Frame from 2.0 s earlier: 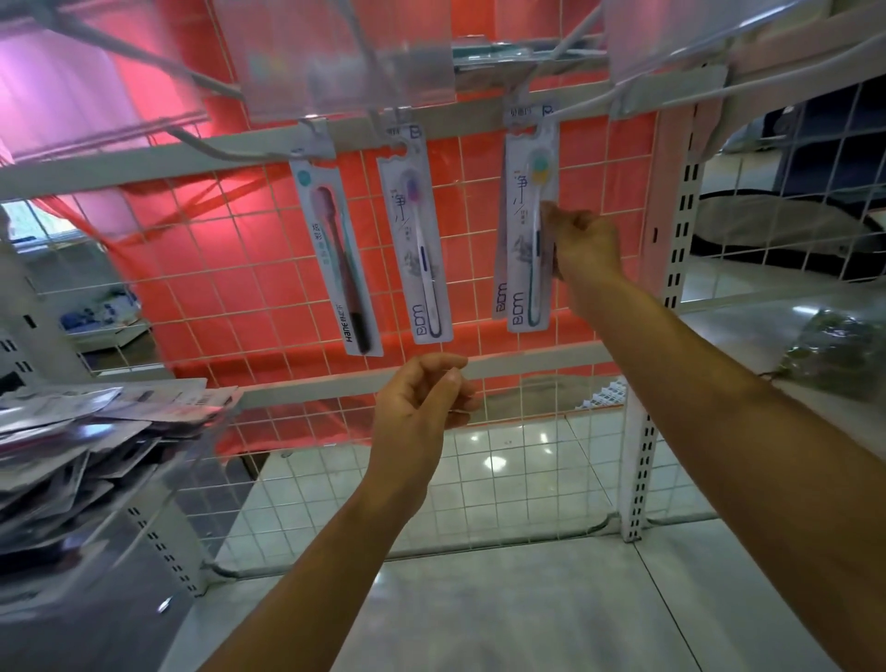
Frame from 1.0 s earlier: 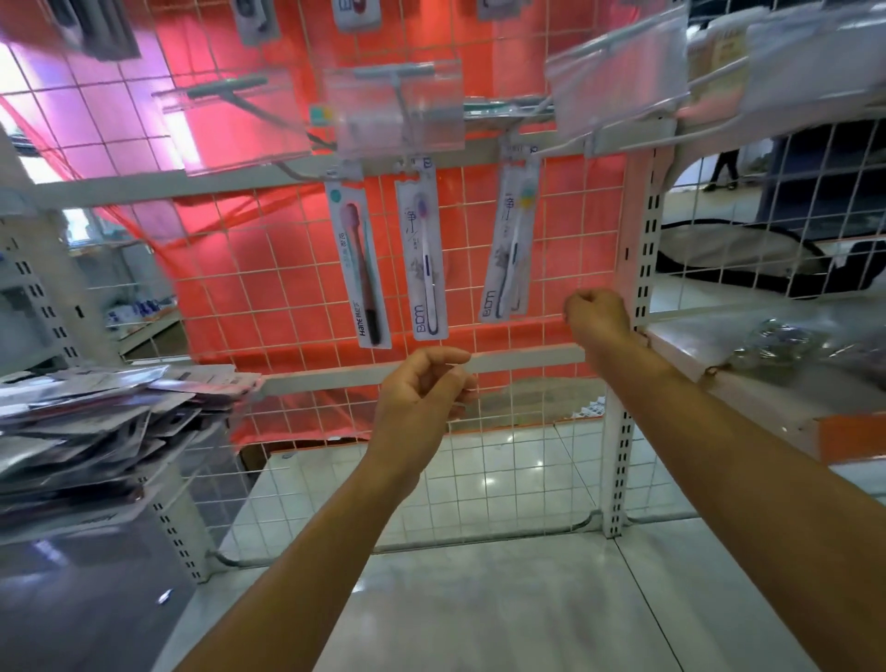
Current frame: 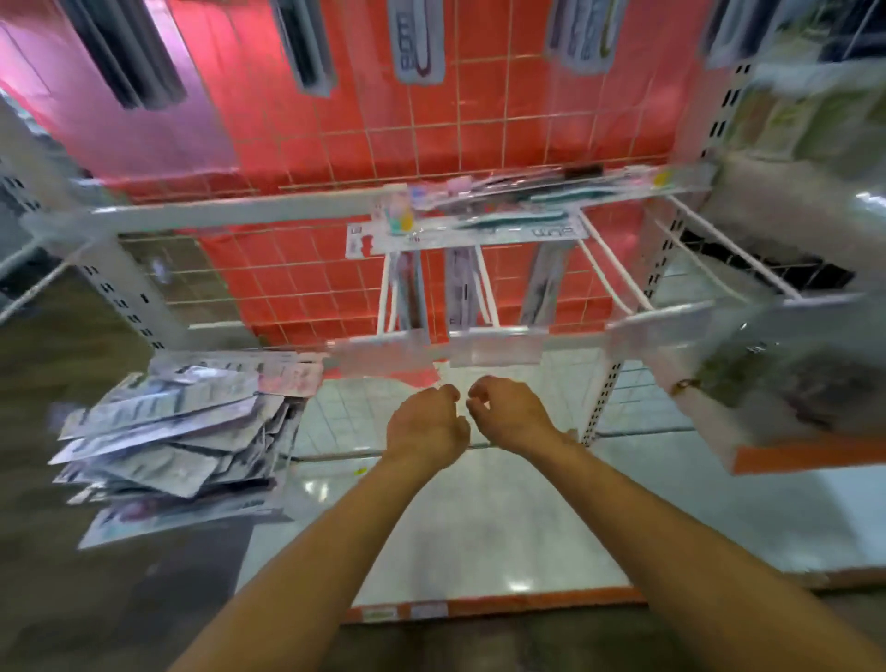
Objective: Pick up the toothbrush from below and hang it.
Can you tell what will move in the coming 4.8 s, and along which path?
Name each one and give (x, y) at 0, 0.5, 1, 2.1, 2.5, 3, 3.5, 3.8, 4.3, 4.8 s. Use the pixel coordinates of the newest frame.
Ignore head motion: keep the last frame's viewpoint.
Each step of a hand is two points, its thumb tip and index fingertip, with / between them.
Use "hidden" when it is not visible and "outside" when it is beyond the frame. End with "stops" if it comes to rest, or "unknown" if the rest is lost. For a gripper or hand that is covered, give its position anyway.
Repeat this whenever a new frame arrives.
Hane pink and black toothbrush pack: (509, 184) (509, 184) (509, 184) (508, 192) (511, 197) (514, 179) (529, 150) (533, 150) (539, 153) (540, 193)
BOM toothbrush pack with teal handle: (468, 230) (468, 230) (468, 230) (468, 230) (477, 233) (480, 223) (493, 192) (527, 190) (530, 227) (573, 558)
left hand: (462, 411)/(454, 388) (434, 455)/(429, 432) (444, 277)/(428, 285) (432, 251)/(435, 220) (418, 247)/(428, 222) (414, 262)/(438, 231) (435, 201)/(465, 160) (456, 140)/(497, 114) (496, 161)/(516, 135) (480, 173)/(516, 164)
right hand: (469, 396)/(472, 391) (436, 430)/(437, 418) (470, 269)/(463, 283) (511, 195)/(499, 181) (513, 210)/(518, 202) (520, 203)/(540, 172) (507, 171)/(513, 144) (499, 169)/(490, 148) (500, 155)/(488, 140) (490, 181)/(500, 158)

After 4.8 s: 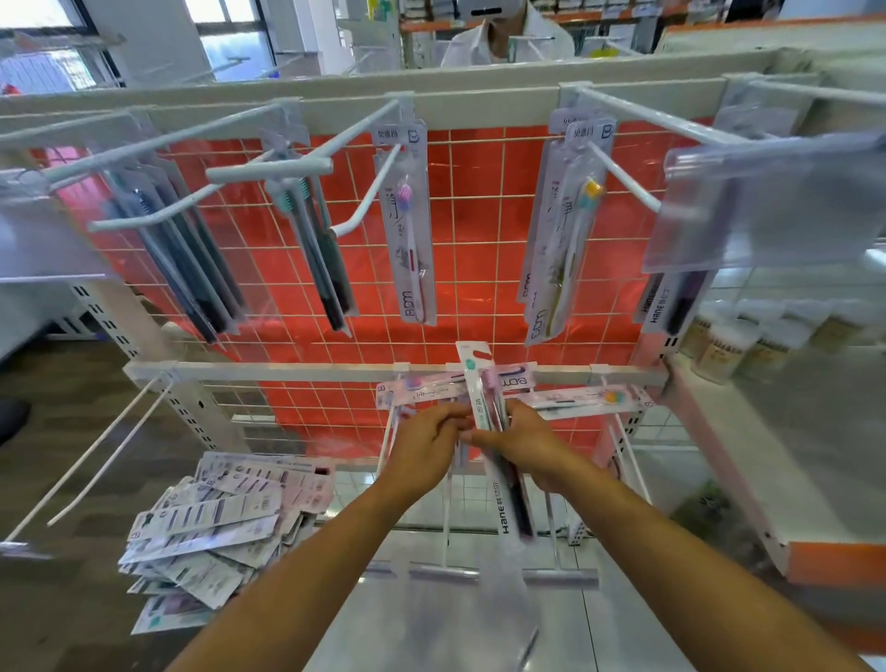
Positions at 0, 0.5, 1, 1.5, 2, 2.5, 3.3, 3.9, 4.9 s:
Hane pink and black toothbrush pack: (494, 441) (479, 441) (478, 436) (472, 441) (462, 445) (442, 469) (324, 518) (265, 553) (307, 529)
BOM toothbrush pack with teal-yellow head: (574, 403) (574, 403) (571, 402) (574, 411) (539, 413) (500, 459) (401, 486) (343, 527) (375, 505)
left hand: (452, 417)/(480, 410) (472, 411)/(480, 404) (476, 403)/(484, 399) (476, 399)/(487, 403) (462, 390)/(481, 395) (456, 415)/(470, 413) (353, 450)/(371, 456) (326, 502)/(328, 484) (321, 465)/(346, 462)
right hand: (455, 434)/(464, 415) (448, 444)/(452, 419) (532, 392)/(538, 384) (555, 401)/(559, 398) (531, 415)/(564, 357) (493, 453)/(497, 427) (417, 481)/(403, 470) (367, 514)/(346, 501) (397, 494)/(375, 486)

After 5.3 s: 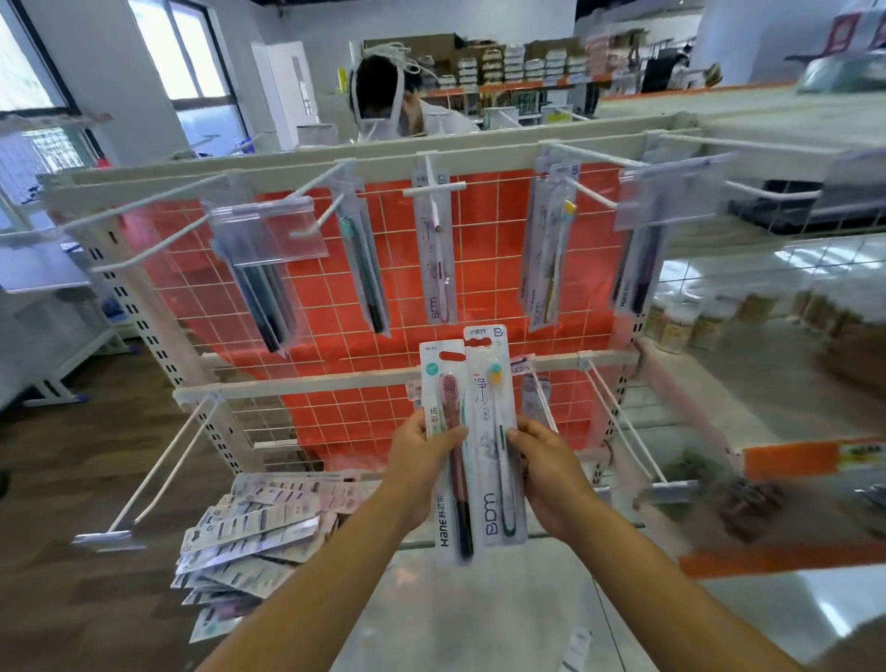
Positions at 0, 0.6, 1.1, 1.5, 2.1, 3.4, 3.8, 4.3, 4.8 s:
Hane pink and black toothbrush pack: (448, 450) (464, 463) (523, 453) (587, 464) (540, 478) (491, 543) (490, 560) (483, 594) (472, 594)
BOM toothbrush pack with teal-yellow head: (494, 435) (512, 447) (569, 436) (622, 446) (572, 463) (529, 526) (528, 539) (515, 560) (507, 561)
left hand: (464, 430)/(462, 417) (479, 441)/(478, 424) (529, 423)/(526, 408) (570, 422)/(580, 422) (527, 448)/(533, 438) (487, 537)/(489, 521) (482, 543)/(488, 534) (477, 561)/(481, 556) (465, 556)/(473, 549)
right hand: (502, 431)/(484, 426) (522, 445)/(503, 434) (586, 431)/(562, 424) (621, 439)/(607, 436) (565, 468)/(559, 446) (513, 546)/(514, 531) (508, 555)/(511, 549) (504, 570)/(504, 554) (495, 563)/(498, 555)

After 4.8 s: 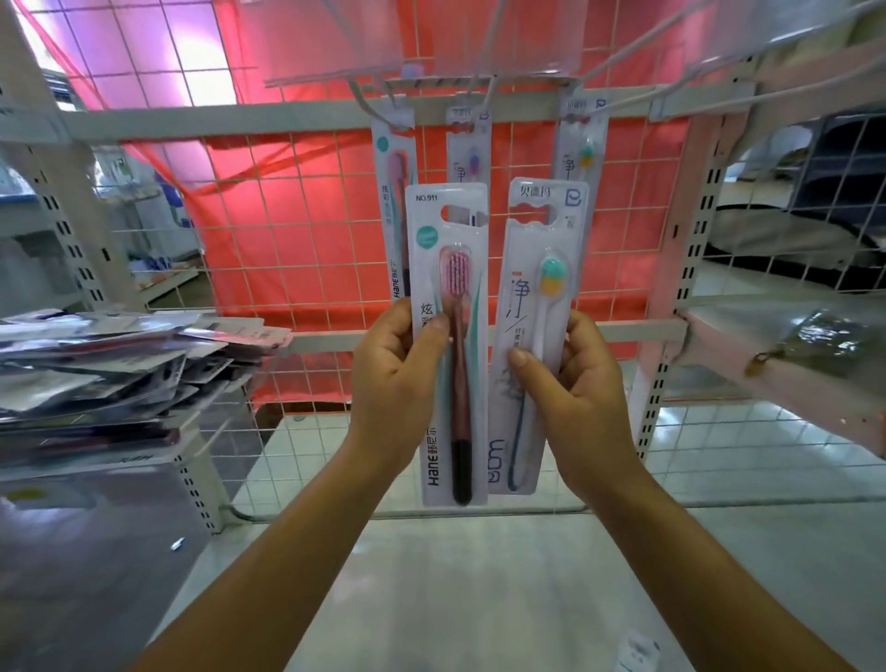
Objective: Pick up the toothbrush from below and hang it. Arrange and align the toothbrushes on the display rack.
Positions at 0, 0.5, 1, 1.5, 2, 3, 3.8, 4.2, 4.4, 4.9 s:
Hane pink and black toothbrush pack: (451, 344) (409, 319) (379, 261) (370, 227) (381, 247) (398, 220) stops
BOM toothbrush pack with teal-yellow head: (534, 337) (506, 319) (522, 321) (517, 323) (513, 328) (542, 340) (604, 286) (648, 245) (665, 216) (633, 229)
left hand: (441, 311)/(461, 296) (399, 275)/(418, 272) (364, 215)/(382, 236) (349, 179)/(373, 207) (369, 186)/(375, 233) (388, 185)/(382, 212) (552, 241)/(549, 230) (622, 220)/(629, 233) (648, 197)/(659, 208) (615, 222)/(611, 219)
right hand: (508, 348)/(516, 319) (488, 317)/(496, 290) (504, 311)/(513, 284) (500, 313)/(517, 287) (496, 319)/(508, 298) (527, 323)/(538, 307) (626, 257)/(600, 259) (674, 227)/(660, 224) (693, 197)/(670, 194) (654, 198)/(624, 208)

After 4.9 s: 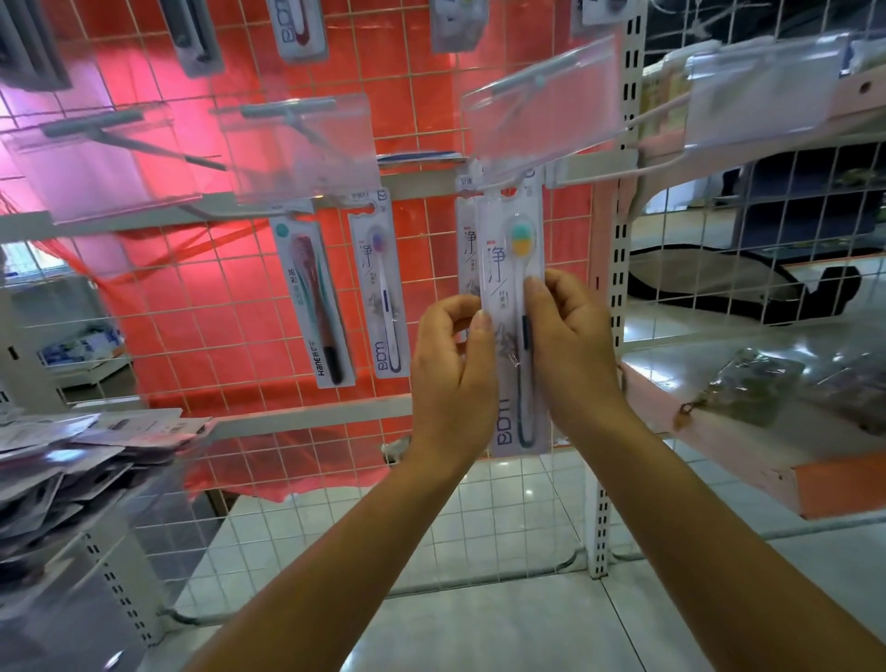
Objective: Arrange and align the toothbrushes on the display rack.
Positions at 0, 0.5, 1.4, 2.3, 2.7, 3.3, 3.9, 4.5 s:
BOM toothbrush pack with teal-yellow head: (515, 308) (491, 283) (477, 277) (488, 263) stops
BOM toothbrush pack with purple head and navy handle: (415, 157) (415, 157) (415, 157) (415, 157) (415, 157) (415, 157) (415, 157) (359, 155)
left hand: (486, 308)/(490, 300) (445, 324)/(441, 313) (455, 369)/(445, 345) (404, 370)/(414, 352) (234, 244)/(280, 245) outside/(227, 8) (296, 151)/(311, 133) (317, 148)/(319, 138)
right hand: (530, 276)/(506, 286) (502, 256)/(492, 278) (482, 340)/(489, 349) (420, 373)/(437, 367) (278, 229)/(292, 273) (253, 8)/(264, 48) (401, 144)/(396, 138) (393, 200)/(379, 179)

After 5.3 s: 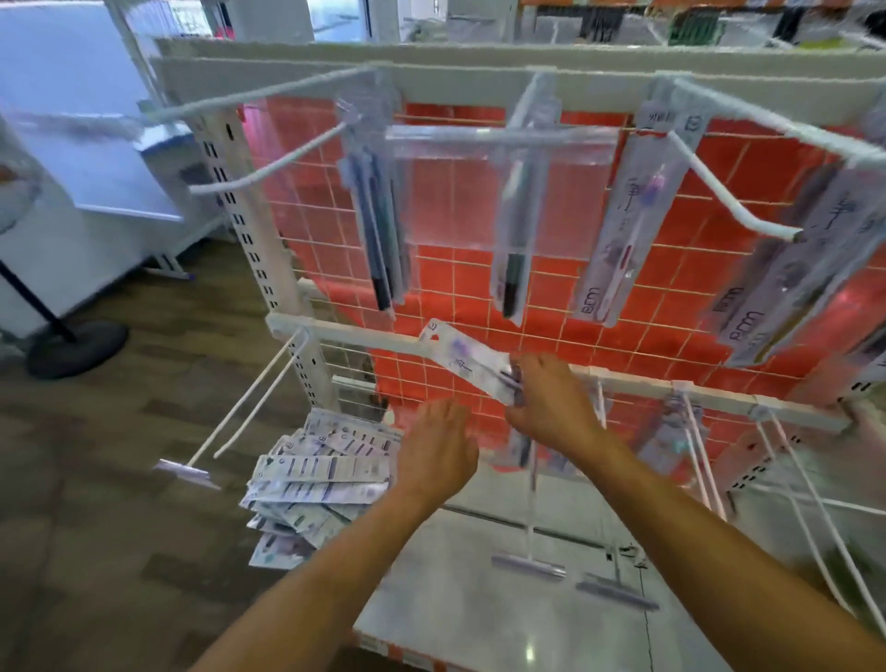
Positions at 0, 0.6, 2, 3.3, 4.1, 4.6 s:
BOM toothbrush pack with purple head and navy handle: (498, 374) (370, 423) (381, 502) (355, 480) (406, 419) (459, 399)
BOM toothbrush pack with purple head and red handle: (321, 470) (321, 470) (316, 466) (336, 496) (372, 389) (421, 378)
left hand: (472, 429)/(468, 404) (318, 489)/(327, 461) (304, 491)/(313, 479) (350, 487)/(351, 482) (369, 413)/(376, 418) (411, 383)/(424, 382)
right hand: (507, 402)/(512, 371) (368, 457)/(384, 429) (365, 514)/(399, 491) (344, 520)/(362, 487) (380, 432)/(402, 417) (445, 428)/(458, 390)

